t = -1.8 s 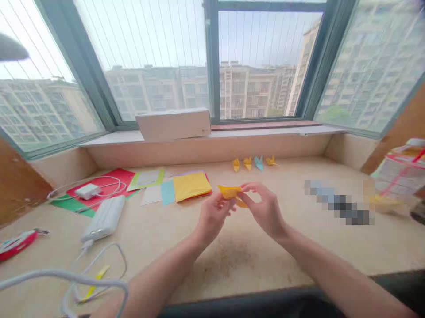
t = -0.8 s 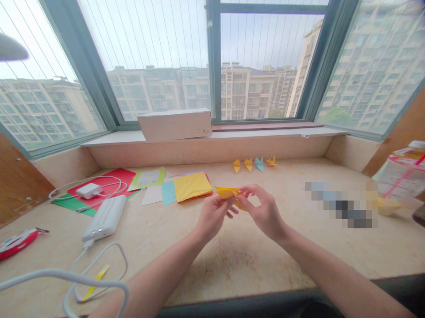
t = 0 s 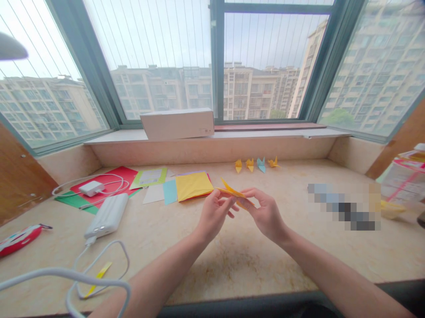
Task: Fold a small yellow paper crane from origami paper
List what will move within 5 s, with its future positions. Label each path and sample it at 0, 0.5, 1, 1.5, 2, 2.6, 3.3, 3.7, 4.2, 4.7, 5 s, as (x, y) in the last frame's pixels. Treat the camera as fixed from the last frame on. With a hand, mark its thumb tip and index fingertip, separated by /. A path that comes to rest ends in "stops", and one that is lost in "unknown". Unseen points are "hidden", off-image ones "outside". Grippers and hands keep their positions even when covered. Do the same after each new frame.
left hand: (239, 196)/(235, 197) (242, 201)/(240, 193) (235, 195)/(237, 192) (239, 198)/(240, 193) (241, 199)/(244, 194) (245, 202)/(247, 195) (237, 198)/(237, 187) (240, 199)/(245, 194) (238, 195)/(235, 197) (235, 194)/(236, 189) (238, 198)/(234, 195)
right hand: (240, 199)/(238, 199) (243, 201)/(236, 199) (239, 201)/(234, 200) (242, 197)/(238, 190) (241, 196)/(240, 195) (243, 198)/(241, 198) (240, 202)/(232, 196) (245, 198)/(239, 192) (242, 201)/(237, 199) (244, 195)/(241, 191) (242, 197)/(242, 196)

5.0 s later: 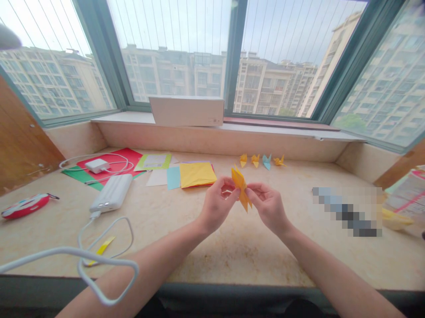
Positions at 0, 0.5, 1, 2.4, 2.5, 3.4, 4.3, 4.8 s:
left hand: (242, 191)/(237, 188) (243, 193)/(244, 192) (242, 191)/(241, 190) (235, 188)/(238, 185) (236, 189)/(241, 187) (243, 194)/(241, 196) (248, 195)/(246, 203) (243, 191)/(238, 198)
right hand: (246, 190)/(245, 190) (244, 190)/(245, 190) (244, 194)/(241, 192) (242, 189)/(250, 179) (240, 190)/(245, 179) (245, 185)/(242, 188) (252, 180)/(245, 185) (242, 188)/(242, 188)

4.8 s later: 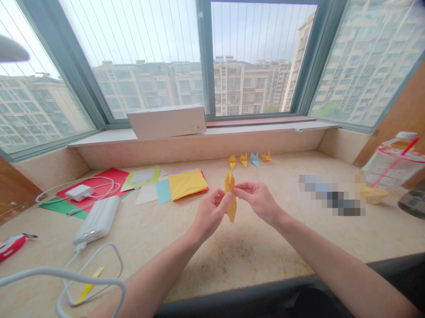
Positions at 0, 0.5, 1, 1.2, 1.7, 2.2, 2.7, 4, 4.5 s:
partly folded yellow paper crane: (230, 194) (227, 194) (231, 187) (230, 190) (231, 189) (232, 192) (232, 192) (232, 190) (231, 185)
left hand: (232, 194)/(229, 201) (225, 188)/(224, 188) (229, 193)/(230, 187) (225, 191)/(228, 186) (227, 192)/(230, 186) (230, 194)/(231, 188) (232, 193)/(230, 197) (230, 192)/(232, 192) (228, 195)/(230, 193)

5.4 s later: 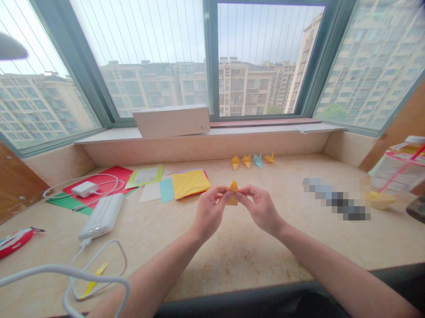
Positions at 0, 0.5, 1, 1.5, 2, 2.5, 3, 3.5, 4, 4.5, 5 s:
partly folded yellow paper crane: (233, 192) (230, 187) (232, 185) (233, 183) (234, 183) (235, 182) (238, 184) (234, 186) (233, 185) (234, 186) (236, 185)
left hand: (233, 192)/(233, 192) (230, 190)/(226, 190) (237, 196)/(233, 188) (234, 194)/(237, 187) (234, 193)/(238, 185) (235, 194)/(234, 187) (230, 194)/(235, 184) (231, 190)/(232, 189) (231, 190)/(230, 179) (233, 192)/(233, 182) (236, 194)/(233, 184)
right hand: (235, 195)/(233, 196) (235, 195)/(230, 189) (237, 193)/(232, 186) (236, 194)/(235, 185) (238, 193)/(236, 184) (239, 192)/(241, 179) (239, 192)/(238, 185) (237, 193)/(235, 185) (237, 193)/(240, 180) stops

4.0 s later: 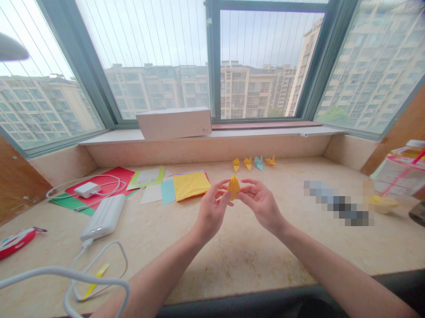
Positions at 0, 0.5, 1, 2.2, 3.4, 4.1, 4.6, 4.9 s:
left hand: (232, 192)/(231, 181) (235, 194)/(234, 184) (237, 196)/(234, 186) (234, 193)/(230, 189) (237, 201)/(232, 181) (239, 202)/(240, 191) (238, 198)/(237, 202) (237, 197)/(234, 205)
right hand: (239, 195)/(241, 182) (241, 192)/(241, 184) (241, 193)/(242, 184) (239, 198)/(242, 184) (240, 197)/(241, 186) (239, 201)/(235, 191) (237, 196)/(234, 196) (237, 195)/(239, 189)

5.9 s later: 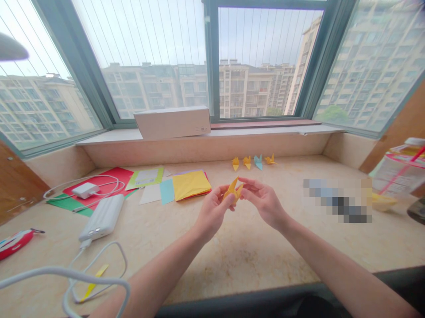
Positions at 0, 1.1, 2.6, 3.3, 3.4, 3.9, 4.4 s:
partly folded yellow paper crane: (232, 192) (231, 195) (227, 193) (226, 192) stops
left hand: (238, 194)/(235, 189) (240, 199)/(237, 201) (235, 195)/(233, 199) stops
right hand: (241, 192)/(238, 181) (242, 197)/(239, 197) (238, 196)/(236, 192) (237, 196)/(233, 201) (237, 196)/(234, 203) stops

